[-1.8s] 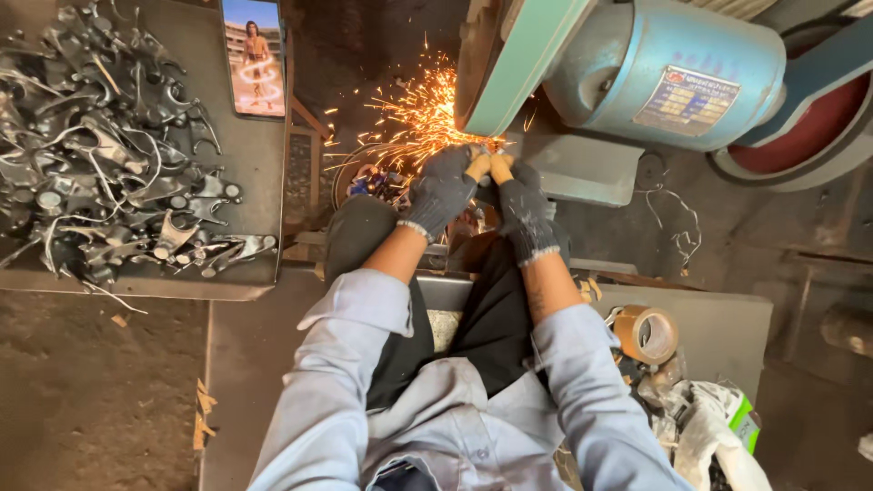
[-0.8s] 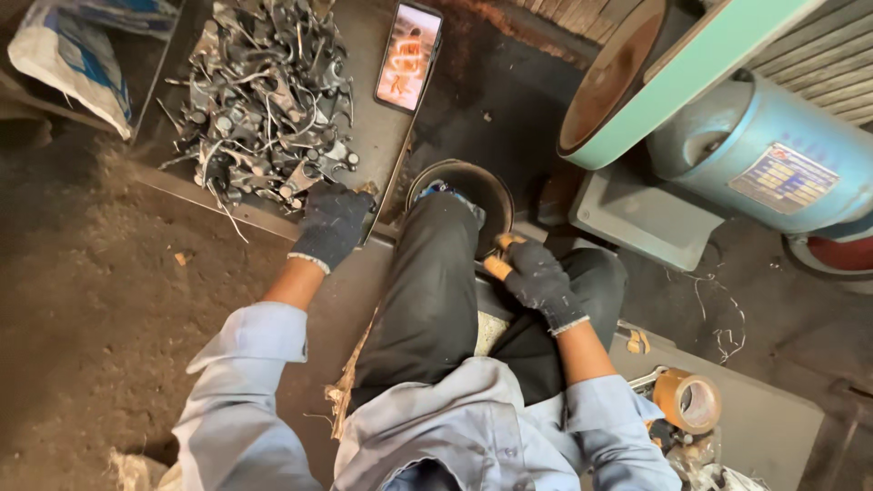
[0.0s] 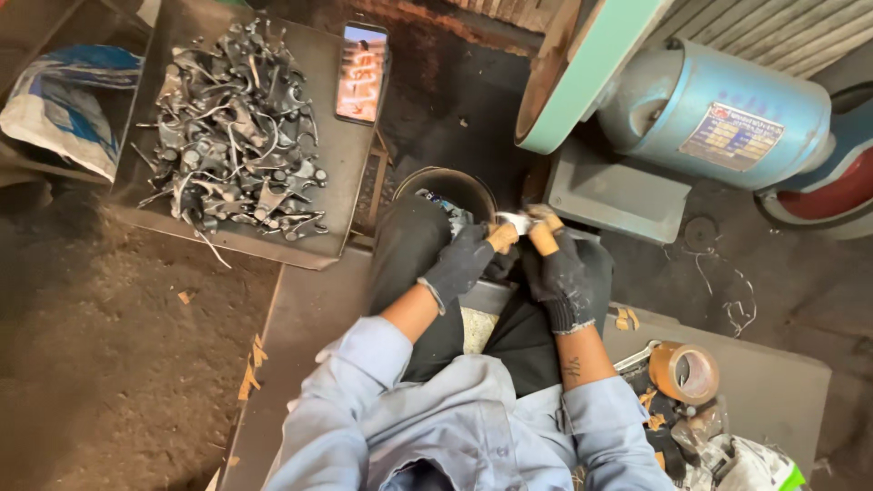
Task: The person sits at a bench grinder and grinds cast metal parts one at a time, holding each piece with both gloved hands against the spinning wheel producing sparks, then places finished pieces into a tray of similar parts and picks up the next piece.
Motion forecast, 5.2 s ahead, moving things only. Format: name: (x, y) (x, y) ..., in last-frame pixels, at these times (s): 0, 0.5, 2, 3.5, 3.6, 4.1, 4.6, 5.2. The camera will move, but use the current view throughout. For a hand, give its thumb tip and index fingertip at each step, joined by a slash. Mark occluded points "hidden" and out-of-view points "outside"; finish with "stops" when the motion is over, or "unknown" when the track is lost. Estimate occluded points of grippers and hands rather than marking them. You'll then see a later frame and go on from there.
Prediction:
cast metal shift fork: (513, 222) (522, 225) (541, 174) (526, 169) (534, 171) (538, 167) (525, 167) (547, 170)
left hand: (515, 234)/(516, 236) (523, 252)/(515, 221) (534, 179)/(536, 178) (513, 191)/(512, 181) (522, 192)/(519, 186) (542, 185)/(540, 176) (518, 179)/(523, 169) (536, 178)/(540, 170)
right hand: (536, 229)/(527, 213) (519, 244)/(522, 220) (548, 182)/(540, 180) (524, 177)/(524, 179) (531, 181)/(535, 180) (549, 173)/(530, 164) (527, 173)/(522, 175) (555, 179)/(550, 175)

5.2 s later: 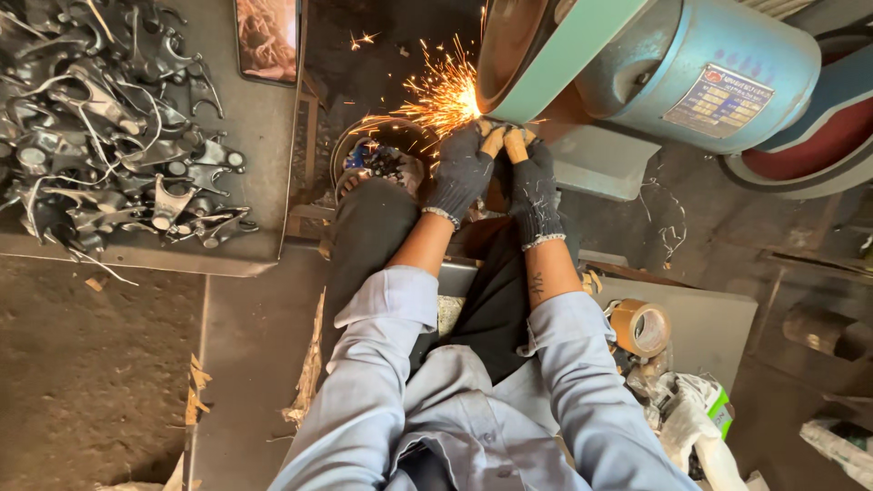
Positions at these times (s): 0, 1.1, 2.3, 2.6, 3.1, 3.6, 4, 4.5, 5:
cast metal shift fork: (507, 125) (487, 139) (499, 160) (480, 132) (494, 157) (499, 124) (519, 117) hidden hidden
cast metal shift fork: (226, 228) (226, 228) (226, 228) (226, 228) (226, 228) (226, 228) (226, 228) (213, 197) (224, 190)
left hand: (495, 133)/(499, 123) (486, 133)/(503, 140) (504, 202)/(508, 182) (487, 131)/(500, 134) (501, 186)/(508, 154) (500, 137)/(490, 131) (529, 125)/(526, 138) (242, 211)/(238, 192) (271, 236)/(253, 183)
right hand: (515, 132)/(509, 126) (499, 147)/(478, 133) (485, 204)/(485, 166) (468, 157)/(475, 138) (503, 159)/(493, 164) (507, 142)/(503, 143) (536, 103)/(523, 103) (458, 208)/(456, 191) (427, 245)/(433, 224)

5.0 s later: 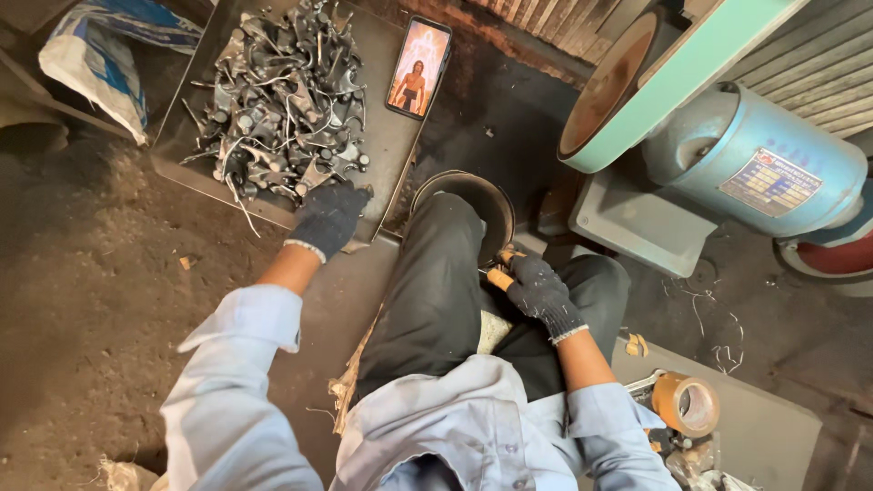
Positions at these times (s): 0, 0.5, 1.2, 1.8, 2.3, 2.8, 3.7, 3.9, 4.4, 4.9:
cast metal shift fork: (346, 191) (413, 176) (553, 232) (559, 189) (565, 182) (591, 200) (569, 190) (559, 191) (570, 190) (571, 186)
left hand: (363, 240)/(365, 194) (412, 183)/(404, 179) (545, 238)/(538, 229) (545, 201)/(546, 198) (560, 185)/(560, 186) (577, 215)/(572, 203) (556, 209)/(552, 203) (550, 209)/(547, 201) (570, 238)/(570, 225) (554, 192)/(556, 188)
right hand: (492, 275)/(499, 261) (489, 260)/(488, 245) (551, 264)/(544, 240) (563, 201)/(552, 200) (572, 194)/(560, 192) (590, 213)/(606, 192) (564, 197)/(562, 205) (573, 192)/(555, 187) (561, 190)/(557, 199) (570, 194)/(561, 193)

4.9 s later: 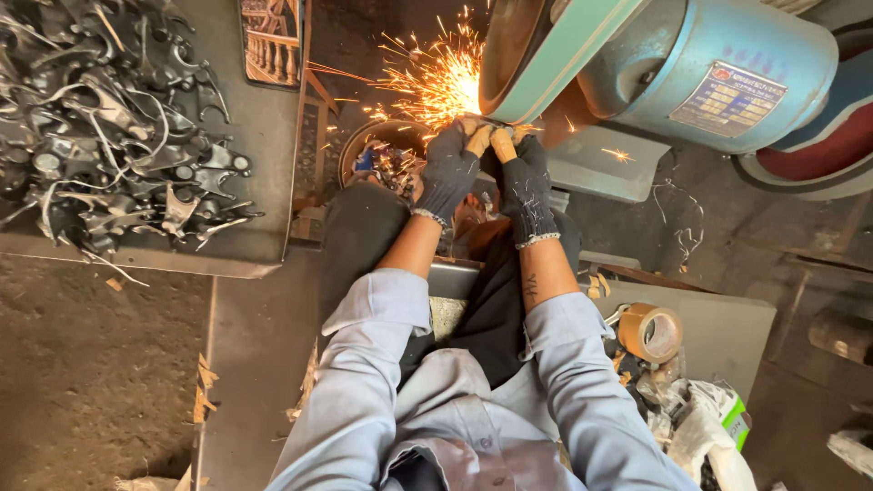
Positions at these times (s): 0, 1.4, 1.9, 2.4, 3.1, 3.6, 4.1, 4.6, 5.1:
cast metal shift fork: (499, 125) (506, 170) (494, 165) (494, 178) (495, 140) (505, 169) (491, 125) (525, 122) hidden
cast metal shift fork: (224, 222) (224, 222) (224, 222) (224, 222) (224, 222) (224, 222) (224, 222) (224, 222) (224, 190)
left hand: (484, 131)/(486, 125) (510, 204)/(519, 173) (491, 155)/(502, 146) (480, 210)/(490, 158) (502, 151)/(516, 153) (506, 200)/(518, 164) (489, 132)/(484, 133) (538, 133)/(533, 143) (253, 202)/(252, 189)
right hand: (502, 133)/(492, 132) (495, 209)/(496, 156) (524, 165)/(484, 149) (476, 200)/(488, 156) (485, 162)/(484, 138) (490, 186)/(490, 156) (496, 131)/(486, 132) (543, 108)/(524, 110) (478, 195)/(475, 184)

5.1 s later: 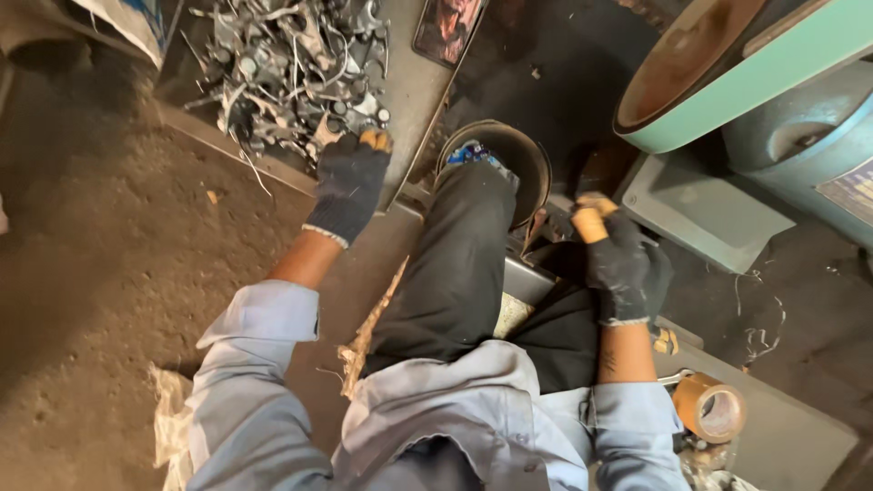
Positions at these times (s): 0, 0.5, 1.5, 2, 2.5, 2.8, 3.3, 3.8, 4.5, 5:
cast metal shift fork: (357, 140) (452, 134) (581, 216) (605, 152) (620, 154) (632, 164) (625, 196) (612, 157) (624, 165) (615, 151)
left hand: (375, 159)/(377, 148) (449, 145)/(439, 135) (576, 227)/(571, 235) (591, 176)/(576, 168) (607, 157)/(608, 155) (623, 171)/(617, 166) (591, 210)/(593, 185) (590, 174)/(584, 163) (613, 178)/(615, 171) (596, 159)/(599, 153)
right hand: (583, 214)/(581, 205) (521, 229)/(520, 209) (601, 215)/(596, 200) (610, 146)/(588, 144) (620, 160)/(611, 158) (633, 177)/(624, 171) (610, 195)/(643, 178) (609, 159)/(601, 166) (630, 169)/(621, 156) (614, 158)/(604, 156)

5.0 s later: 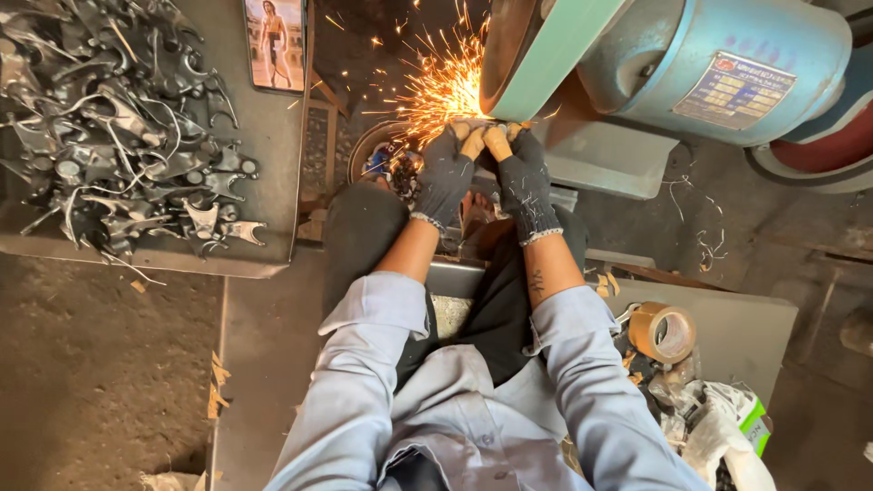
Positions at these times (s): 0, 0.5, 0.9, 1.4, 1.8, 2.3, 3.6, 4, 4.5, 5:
cast metal shift fork: (490, 124) (516, 126) (524, 139) (511, 152) (494, 142) (496, 144) (478, 214) (487, 199) (484, 197) (503, 186)
left hand: (481, 134)/(483, 127) (510, 132)/(513, 126) (516, 158)/(506, 147) (509, 183)/(523, 158) (505, 166)/(512, 143) (504, 148)/(515, 146) (280, 63)/(277, 51) (478, 219)/(461, 142) (498, 235)/(493, 195) (506, 230)/(508, 196)
right hand: (494, 130)/(487, 129) (527, 133)/(517, 131) (529, 158)/(520, 141) (497, 177)/(494, 140) (498, 145)/(484, 139) (487, 170)/(492, 141) (493, 212)/(464, 204) (482, 217)/(468, 201) (491, 208)/(476, 193) (500, 204)/(492, 176)

